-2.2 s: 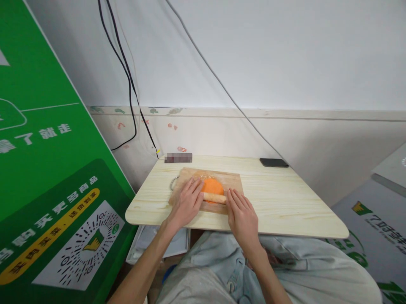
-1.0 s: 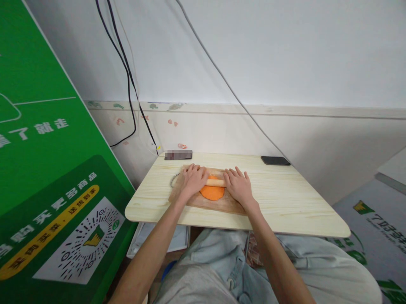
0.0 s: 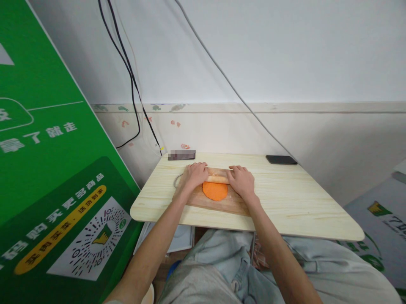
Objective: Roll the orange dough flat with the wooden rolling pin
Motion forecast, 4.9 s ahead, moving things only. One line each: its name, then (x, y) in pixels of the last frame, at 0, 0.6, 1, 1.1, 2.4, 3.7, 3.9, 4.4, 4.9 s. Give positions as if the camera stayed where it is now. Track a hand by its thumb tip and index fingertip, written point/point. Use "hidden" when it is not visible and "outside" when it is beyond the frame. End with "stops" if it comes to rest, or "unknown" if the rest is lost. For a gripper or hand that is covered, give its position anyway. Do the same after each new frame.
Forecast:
left hand: (205, 168)/(206, 167) (203, 175)/(208, 169) (206, 184)/(207, 170) (206, 184)/(207, 169) (208, 181)/(210, 174) (207, 167)/(206, 165) (207, 166)/(206, 167) (206, 171)/(206, 172) (207, 180)/(207, 182)
right hand: (230, 170)/(229, 168) (235, 168)/(233, 164) (235, 169)/(233, 166) (235, 169)/(232, 166) (234, 169)/(229, 167) (229, 162)/(230, 163) (229, 161)/(229, 163) (231, 166)/(232, 167) (232, 177)/(231, 173)

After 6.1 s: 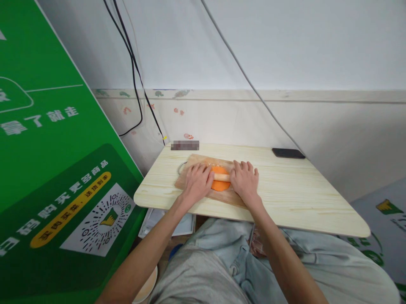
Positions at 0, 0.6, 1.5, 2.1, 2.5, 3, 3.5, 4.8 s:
left hand: (211, 172)/(212, 168) (210, 183)/(213, 173) (215, 186)/(215, 166) (220, 187)/(225, 160) (216, 189)/(228, 166) (215, 192)/(229, 173) (215, 191)/(227, 165) (217, 193)/(228, 172)
right hand: (235, 168)/(235, 161) (235, 175)/(237, 167) (236, 161)/(236, 171) (242, 160)/(240, 170) (241, 160)/(239, 169) stops

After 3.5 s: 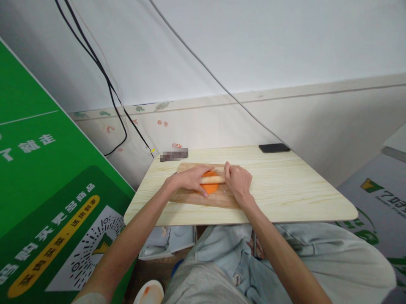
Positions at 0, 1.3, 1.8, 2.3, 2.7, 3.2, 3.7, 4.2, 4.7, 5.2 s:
left hand: (208, 197)/(216, 169) (209, 199)/(218, 176) (210, 199)/(219, 174) (215, 197)/(221, 179) (219, 190)/(220, 181) (217, 190)/(217, 171) (219, 193)/(221, 180) (218, 189)/(219, 179) stops

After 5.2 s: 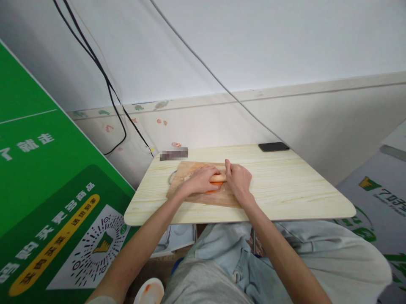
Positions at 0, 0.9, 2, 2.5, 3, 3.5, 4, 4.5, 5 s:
left hand: (218, 185)/(220, 179) (218, 189)/(226, 169) (213, 193)/(209, 175) (214, 194)/(210, 175) (214, 193)/(207, 175) (213, 193)/(205, 174) (214, 192)/(206, 175) (213, 192)/(205, 172) (213, 192)/(206, 171)

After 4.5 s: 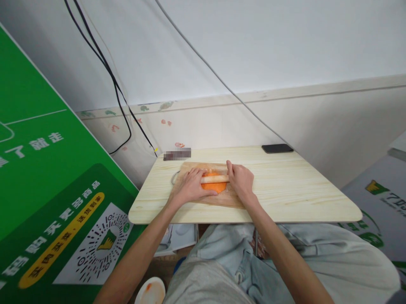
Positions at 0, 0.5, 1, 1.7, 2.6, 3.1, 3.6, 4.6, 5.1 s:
left hand: (216, 193)/(208, 173) (216, 192)/(209, 172) (208, 175)/(208, 170) (197, 167)/(202, 159) (199, 164)/(204, 159) (201, 179)/(204, 174) (200, 168)/(202, 165) (206, 157)/(205, 154) unknown
right hand: (228, 162)/(229, 172) (228, 162)/(229, 172) (228, 163)/(230, 171) (228, 161)/(229, 163) (227, 159)/(229, 160) (229, 175)/(231, 168) (226, 165)/(226, 161) (228, 167)/(227, 164) unknown

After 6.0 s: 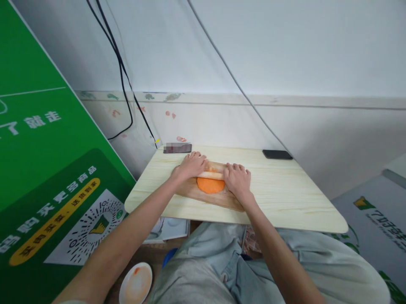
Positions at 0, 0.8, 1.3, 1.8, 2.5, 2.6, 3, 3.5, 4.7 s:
left hand: (206, 161)/(205, 162) (200, 159)/(202, 160) (201, 156)/(204, 157) (201, 162)/(204, 160) (199, 171)/(204, 167) (200, 168)/(204, 165) (199, 162)/(203, 157) (201, 169)/(203, 166) (205, 167)/(205, 167)
right hand: (228, 169)/(227, 166) (223, 165)/(225, 159) (224, 161)/(227, 156) (224, 166)/(228, 159) (227, 175)/(228, 166) (226, 171)/(227, 162) (223, 163)/(226, 158) (226, 171)/(227, 164) (226, 168)/(226, 164)

